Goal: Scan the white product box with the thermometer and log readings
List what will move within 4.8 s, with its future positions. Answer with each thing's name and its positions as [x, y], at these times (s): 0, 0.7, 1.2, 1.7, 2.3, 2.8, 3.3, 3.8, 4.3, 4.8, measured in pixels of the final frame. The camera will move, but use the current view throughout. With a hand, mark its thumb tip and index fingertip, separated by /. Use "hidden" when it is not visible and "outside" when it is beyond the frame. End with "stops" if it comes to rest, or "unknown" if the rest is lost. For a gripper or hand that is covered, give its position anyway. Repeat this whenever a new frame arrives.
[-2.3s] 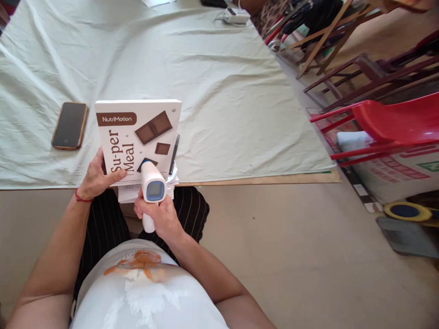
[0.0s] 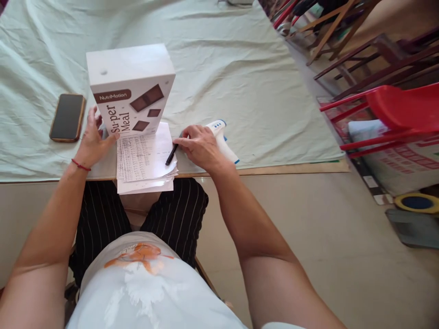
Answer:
black pen: [174, 150] [168, 155] [178, 170] stops
left hand: [121, 136]/[104, 116] [146, 173]/[141, 157] [141, 169]/[140, 158] stops
right hand: [179, 143]/[170, 144] [146, 150]/[147, 147] [156, 165]/[158, 170] stops

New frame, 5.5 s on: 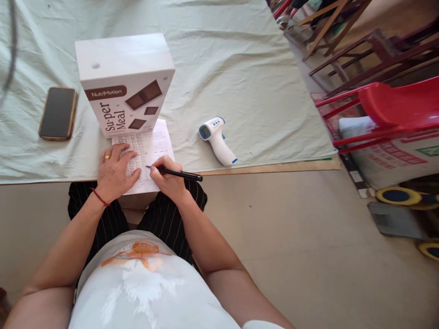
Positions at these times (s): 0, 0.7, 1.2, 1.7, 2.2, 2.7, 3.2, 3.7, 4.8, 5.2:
white Super Meal product box: [126, 88] [126, 88] [128, 90] [134, 130] [134, 132] [133, 132] [130, 131] [136, 131] stops
white and blue infrared thermometer: [216, 140] [216, 140] [216, 140] [216, 140] [212, 138] [208, 163] [149, 183] stops
black pen: [174, 173] [169, 160] [169, 145] hidden hidden hidden hidden hidden hidden hidden
left hand: [137, 168]/[136, 156] [128, 160]/[117, 147] [124, 132]/[105, 107] [126, 156]/[115, 141] [126, 160]/[117, 143] [125, 158]/[117, 143] [124, 158]/[117, 145] stops
right hand: [152, 168]/[155, 172] [169, 151]/[161, 140] [160, 161]/[156, 144] [157, 161]/[156, 149] [208, 150]/[218, 141] [181, 181]/[181, 164] [135, 194]/[144, 198] [131, 198]/[138, 193] stops

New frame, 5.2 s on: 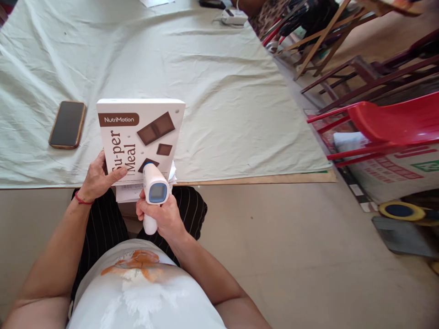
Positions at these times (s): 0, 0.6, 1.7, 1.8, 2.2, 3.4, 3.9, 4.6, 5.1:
white Super Meal product box: [140, 140] [140, 140] [139, 143] [140, 143] [138, 143] [129, 105] stops
white and blue infrared thermometer: [154, 192] [154, 192] [219, 149] stops
black pen: hidden hidden hidden hidden hidden [164, 155] [165, 177] [176, 183] [174, 183]
left hand: [129, 169]/[122, 156] [130, 169]/[123, 155] [129, 172]/[120, 155] [129, 173]/[119, 155] [129, 172]/[119, 155] [138, 177]/[134, 165] stops
right hand: [135, 204]/[141, 200] [134, 204]/[141, 201] [207, 157]/[224, 144] [211, 156]/[224, 145] [185, 151]/[182, 143] [174, 154]/[169, 153] [143, 172]/[142, 170] [152, 177]/[152, 180] [151, 178]/[152, 180]

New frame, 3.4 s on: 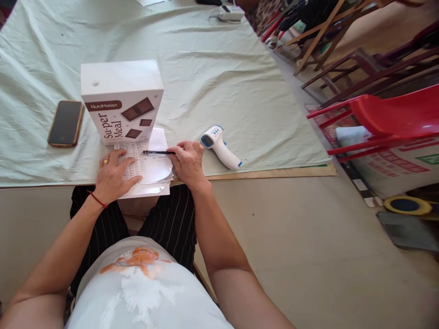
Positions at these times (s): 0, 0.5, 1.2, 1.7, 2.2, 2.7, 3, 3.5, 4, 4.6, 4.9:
black pen: [162, 153] [163, 173] [174, 179] [172, 179] [172, 180] [172, 179] [173, 179] [173, 179] [173, 181] [178, 180] [172, 170]
right hand: [172, 151]/[167, 150] [140, 169]/[139, 167] [150, 174]/[151, 177] [149, 175]/[150, 178] [150, 176]/[150, 179] [150, 175]/[151, 178] [150, 175]/[151, 178] [151, 175]/[152, 178] [153, 175]/[153, 178] [158, 167]/[155, 167] [167, 160]/[163, 145]

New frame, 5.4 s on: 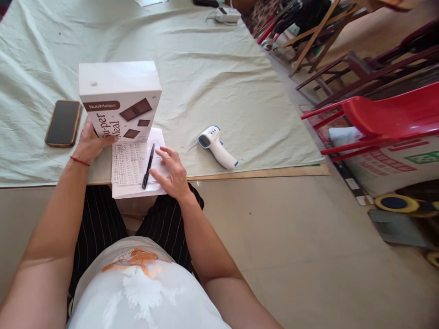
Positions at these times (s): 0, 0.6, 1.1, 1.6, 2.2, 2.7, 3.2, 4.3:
white Super Meal product box: [121, 103] [117, 114] [128, 138] [124, 138] [124, 138] [124, 137] [126, 134] [127, 134]
white and blue infrared thermometer: [216, 146] [216, 146] [216, 146] [210, 143] [154, 195] [143, 185] stops
black pen: [148, 166] [158, 159] [165, 145] [161, 147] stops
left hand: [121, 134]/[106, 116] [116, 147]/[104, 135] [112, 161]/[108, 151] [114, 162]/[109, 151] [114, 163]/[113, 155] [114, 164]/[114, 156] stops
right hand: [149, 168]/[151, 151] [153, 167]/[153, 154] [155, 166]/[152, 157] [195, 149]/[205, 140] [138, 214]/[143, 206] [128, 202]/[136, 194] [126, 200]/[132, 194] [126, 201]/[134, 198]

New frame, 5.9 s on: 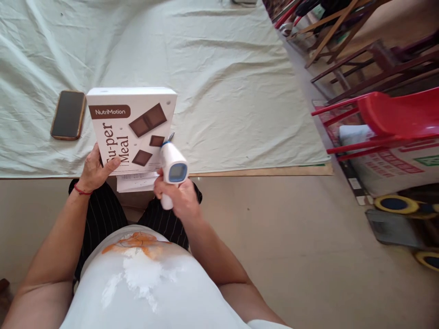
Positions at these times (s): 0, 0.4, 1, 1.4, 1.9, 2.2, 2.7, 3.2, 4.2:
white Super Meal product box: [132, 130] [131, 132] [129, 111] [128, 99] stops
white and blue infrared thermometer: [173, 170] [209, 137] [212, 141] stops
black pen: [171, 137] [171, 137] [163, 156] [177, 150] [176, 166] [180, 174] [171, 176] [170, 176] [174, 177]
right hand: [156, 184]/[160, 182] [199, 143]/[209, 139] [168, 147]/[160, 143] [180, 152]/[177, 152] [147, 160]/[148, 157] [155, 168]/[156, 171] [150, 171]/[151, 174] stops

